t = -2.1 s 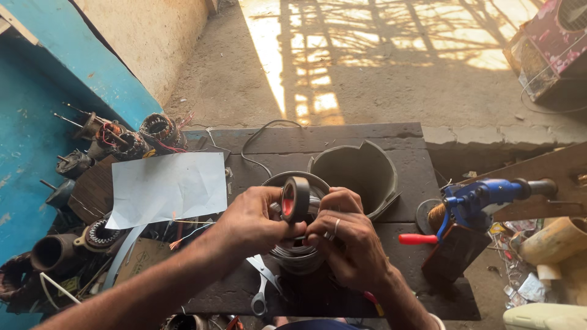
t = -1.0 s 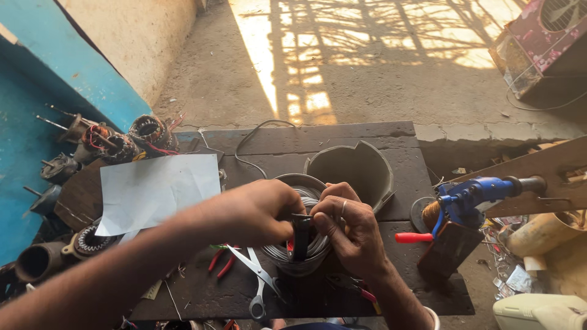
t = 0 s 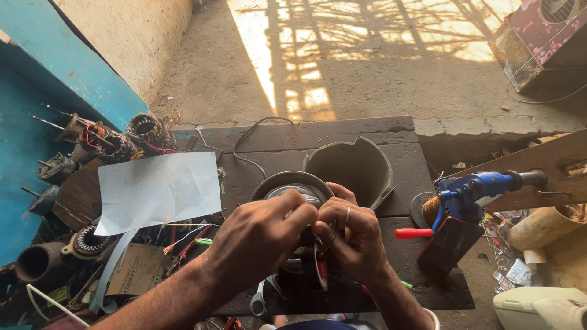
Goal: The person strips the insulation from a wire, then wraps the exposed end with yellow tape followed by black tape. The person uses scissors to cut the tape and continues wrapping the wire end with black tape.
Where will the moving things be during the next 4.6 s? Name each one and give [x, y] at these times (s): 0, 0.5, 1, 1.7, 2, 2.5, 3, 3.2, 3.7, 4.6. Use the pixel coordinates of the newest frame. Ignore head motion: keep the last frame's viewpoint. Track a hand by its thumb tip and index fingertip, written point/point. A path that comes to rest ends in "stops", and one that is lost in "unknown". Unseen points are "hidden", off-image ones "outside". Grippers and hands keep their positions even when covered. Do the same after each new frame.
black electrical tape roll: [317, 266] [309, 221] [304, 214] [294, 244] [295, 240] [297, 246] [311, 262] [290, 221] [295, 210] [293, 243]
coiled grey cable with taped end: [307, 225] [308, 245] [301, 244] [301, 227] [303, 221] [306, 219] [305, 215] [301, 250] [299, 247] [300, 217]
left hand: [312, 229]/[305, 220] [300, 219]/[304, 203] [302, 234]/[292, 201] [302, 231]/[297, 225] [293, 225]/[294, 227] [299, 229]/[296, 223] [311, 230]/[311, 227] [295, 218]/[294, 199] [296, 239]/[294, 222] [295, 223]/[298, 230]
right hand: [314, 226]/[315, 229] [309, 231]/[312, 231] [310, 243]/[317, 242] [313, 224]/[315, 227] [313, 220]/[313, 223] [316, 217]/[315, 222] [317, 221]/[316, 228] [309, 231]/[312, 231] [311, 244]/[317, 243] [311, 217]/[313, 215]

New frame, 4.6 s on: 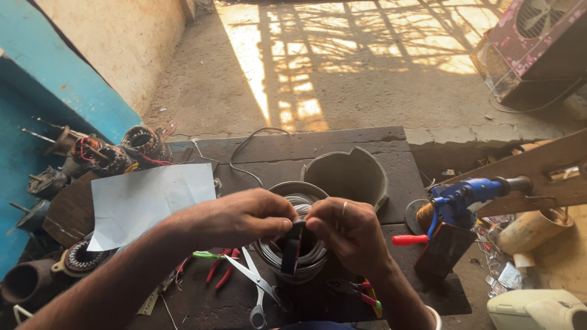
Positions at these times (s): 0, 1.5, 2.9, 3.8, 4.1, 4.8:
black electrical tape roll: [293, 248] [280, 203] [283, 261] [282, 205] [284, 222] [294, 251]
coiled grey cable with taped end: [299, 223] [301, 240] [301, 230] [301, 239] [298, 241] [295, 220]
left hand: [295, 229]/[298, 235] [303, 226]/[297, 215] [297, 253]/[298, 247] [299, 230]/[298, 212] [294, 237]/[287, 208] [289, 228]/[299, 233]
right hand: [310, 222]/[311, 220] [313, 234]/[319, 235] [310, 223]/[308, 222] [309, 235]/[313, 231] [307, 236]/[310, 234] [302, 214]/[302, 213]

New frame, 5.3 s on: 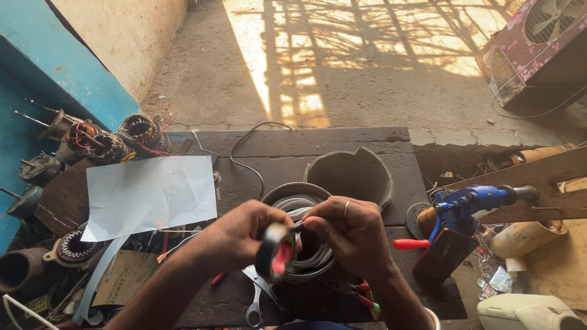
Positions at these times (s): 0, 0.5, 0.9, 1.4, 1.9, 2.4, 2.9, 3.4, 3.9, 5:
black electrical tape roll: [276, 253] [278, 252] [273, 204] [296, 227] [299, 260] [286, 251] [281, 253] [273, 260] [278, 272] [305, 239]
coiled grey cable with taped end: [299, 226] [301, 228] [300, 237] [301, 249] [297, 243] [297, 215] [298, 215] [299, 216] [296, 231] [302, 263]
left hand: [295, 251]/[297, 245] [302, 234]/[289, 223] [297, 228]/[285, 208] [297, 244]/[287, 223] [299, 262]/[293, 260] [295, 220]/[291, 230] [287, 216]/[294, 232] [276, 247]/[291, 239] [311, 262]/[288, 246] [294, 261]/[297, 237]
right hand: [309, 221]/[309, 218] [313, 222]/[309, 222] [309, 234]/[311, 228] [310, 246]/[314, 237] [307, 248]/[311, 239] [310, 213]/[309, 212] [312, 207]/[311, 207] [310, 207]/[310, 207] [311, 227]/[310, 224] [310, 261]/[314, 252]

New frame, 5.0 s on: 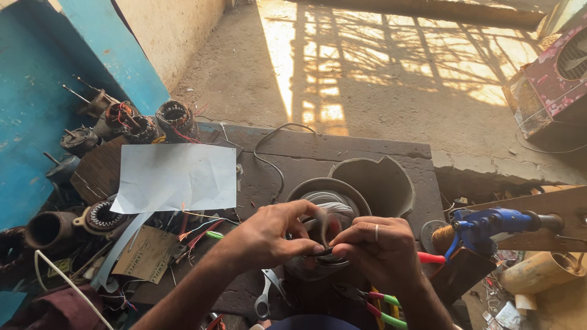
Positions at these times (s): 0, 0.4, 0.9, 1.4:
black electrical tape roll: [330, 229] [328, 242] [326, 247] [314, 256]
coiled grey cable with taped end: [326, 251] [324, 225] [327, 214] [323, 215]
left hand: [318, 248]/[322, 227] [325, 237]/[317, 238] [317, 219]/[313, 231] [318, 224]/[306, 231]
right hand: [334, 250]/[339, 243] [340, 219]/[339, 217] [301, 256]/[330, 222] [284, 276]/[327, 229]

